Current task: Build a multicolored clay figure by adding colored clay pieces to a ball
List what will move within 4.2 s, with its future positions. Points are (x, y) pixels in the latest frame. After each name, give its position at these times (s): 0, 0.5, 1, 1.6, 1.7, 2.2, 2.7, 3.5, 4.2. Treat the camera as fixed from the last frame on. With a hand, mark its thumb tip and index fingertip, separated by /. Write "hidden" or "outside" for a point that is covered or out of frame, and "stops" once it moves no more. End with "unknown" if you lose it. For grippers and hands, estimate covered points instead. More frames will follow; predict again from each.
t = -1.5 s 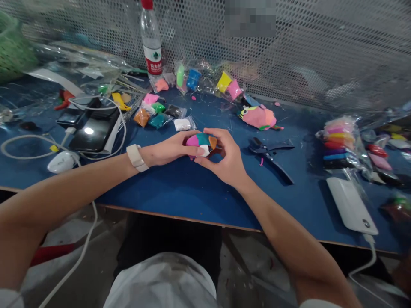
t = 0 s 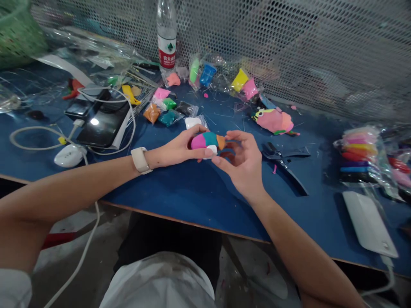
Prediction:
multicolored clay figure: (207, 143) (205, 150) (204, 152) stops
bag of teal clay: (169, 118) (169, 118) hidden hidden hidden hidden (185, 110) (200, 121) (202, 124)
left hand: (217, 155)/(211, 140) (212, 160)/(211, 145) (188, 123)/(192, 118) (183, 122)/(190, 105) (182, 122)/(188, 105) (171, 120)/(177, 116) (181, 117)/(193, 103) (199, 130)/(202, 115) (196, 127)/(198, 107)
right hand: (211, 157)/(226, 135) outside/(73, 267) (185, 150)/(184, 142) (220, 127)/(214, 127) (216, 130)/(211, 129) (195, 163)/(191, 146) (196, 163)/(193, 142) (216, 127)/(213, 131) (213, 127)/(210, 132)

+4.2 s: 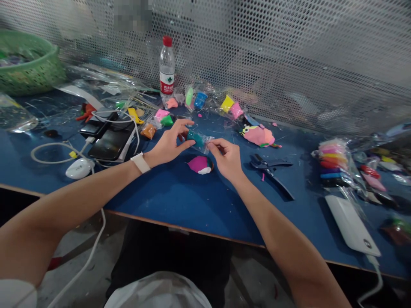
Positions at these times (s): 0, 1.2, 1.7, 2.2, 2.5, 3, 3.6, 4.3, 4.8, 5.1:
bag of teal clay: (197, 139) (197, 143) (195, 142) (197, 146) (197, 144) (197, 145) (176, 129) hidden hidden hidden
bag of salmon-pink clay: (171, 104) (171, 104) (171, 104) (171, 104) (171, 104) (171, 104) (171, 104) (171, 104) (188, 117) (203, 130)
left hand: (192, 142)/(194, 126) (196, 150)/(197, 139) (195, 149)/(196, 138) (195, 150)/(200, 141) (194, 149)/(198, 140) (197, 151)/(198, 142) (176, 134)/(173, 129) (179, 140)/(180, 136) (180, 141)/(181, 137) (178, 136)/(185, 129)
right hand: (207, 142)/(205, 146) (208, 142)/(210, 144) (202, 144)/(205, 141) (199, 148)/(206, 150) (200, 148)/(205, 153) (202, 147)/(205, 150) (215, 138)/(222, 141) (175, 107)/(165, 101) unknown

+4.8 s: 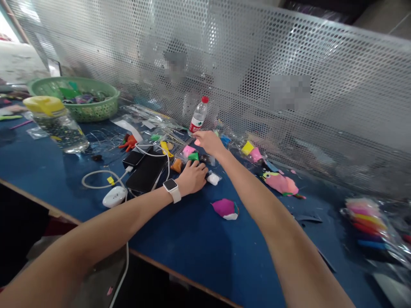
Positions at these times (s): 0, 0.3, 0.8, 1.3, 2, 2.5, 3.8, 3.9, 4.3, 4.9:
bag of salmon-pink clay: (215, 158) (233, 176) (236, 194) (234, 198) (241, 193) (241, 191) (248, 198) (247, 197) (239, 195) (239, 195)
left hand: (204, 178)/(204, 174) (205, 174)/(211, 169) (232, 202)/(241, 183) (227, 199)/(238, 189) (242, 213)/(236, 213) (240, 206)/(236, 210) (237, 202)/(233, 205) (238, 203)/(233, 205) (234, 209)/(233, 212) (235, 210)/(232, 214)

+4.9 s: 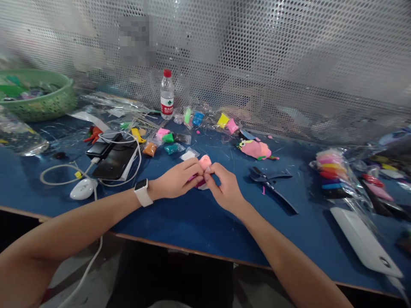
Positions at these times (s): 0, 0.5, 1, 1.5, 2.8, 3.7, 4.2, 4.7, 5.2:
bag of salmon-pink clay: (205, 163) (200, 168) (200, 171) (199, 167) (201, 174) (196, 164) stops
left hand: (201, 177)/(199, 182) (197, 176)/(200, 177) (206, 174)/(204, 164) (204, 171)/(203, 163) (204, 174)/(206, 170) (200, 166)/(201, 160) (199, 166)/(201, 160) (202, 165)/(202, 161) (201, 165)/(197, 162)
right hand: (205, 174)/(206, 180) (211, 172)/(214, 180) (213, 165)/(210, 169) (213, 166)/(208, 168) (205, 177)/(204, 177) (218, 166)/(206, 166) (211, 174)/(198, 169) (211, 177)/(198, 168) (219, 166)/(216, 168)

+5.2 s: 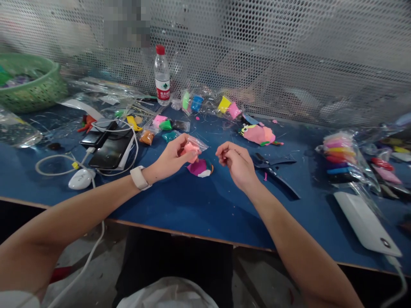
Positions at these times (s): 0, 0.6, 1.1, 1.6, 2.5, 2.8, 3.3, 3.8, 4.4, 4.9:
multicolored clay figure: (200, 169) (200, 169) (200, 169) (200, 169) (200, 169) (200, 169) (200, 167) (194, 155) stops
bag of salmon-pink clay: (192, 149) (194, 158) (200, 168) (202, 167) (181, 148) (178, 145) (177, 140) stops
small salmon-pink clay piece: hidden (223, 162) (224, 168) (228, 162) hidden hidden hidden (228, 147) (219, 157) (210, 158)
left hand: (200, 151)/(196, 149) (201, 155)/(202, 158) (202, 163)/(199, 166) (198, 156)/(195, 158) (170, 129)/(164, 139) (179, 139)/(179, 143) (204, 179)/(210, 158) (202, 168)/(202, 146) (203, 172)/(200, 148) (204, 172)/(202, 147)
right hand: (219, 152)/(215, 155) (204, 159)/(205, 160) (203, 163)/(202, 167) (210, 157)/(210, 164) (215, 147)/(211, 144) (220, 144)/(212, 143) (218, 145)/(210, 145) (228, 148)/(214, 140) (210, 156)/(204, 157) (201, 160)/(206, 158)

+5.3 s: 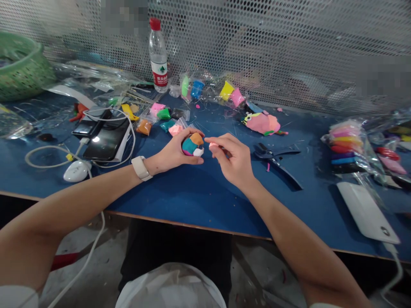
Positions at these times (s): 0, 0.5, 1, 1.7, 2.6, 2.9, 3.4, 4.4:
small salmon-pink clay piece: (213, 145) (212, 143) (212, 143) (218, 139) (208, 148) (203, 151) (203, 151) (199, 155)
left hand: (204, 163)/(202, 136) (205, 160)/(201, 137) (205, 164)/(203, 138) (205, 163)/(203, 138) (206, 166)/(204, 139) (207, 165)/(205, 139) (208, 168)/(206, 140) (204, 146)/(206, 142)
right hand: (209, 146)/(201, 142) (207, 143)/(207, 144) (210, 139)/(208, 144) (212, 138)/(211, 138) (206, 143)/(208, 144) (201, 144)/(204, 151) stops

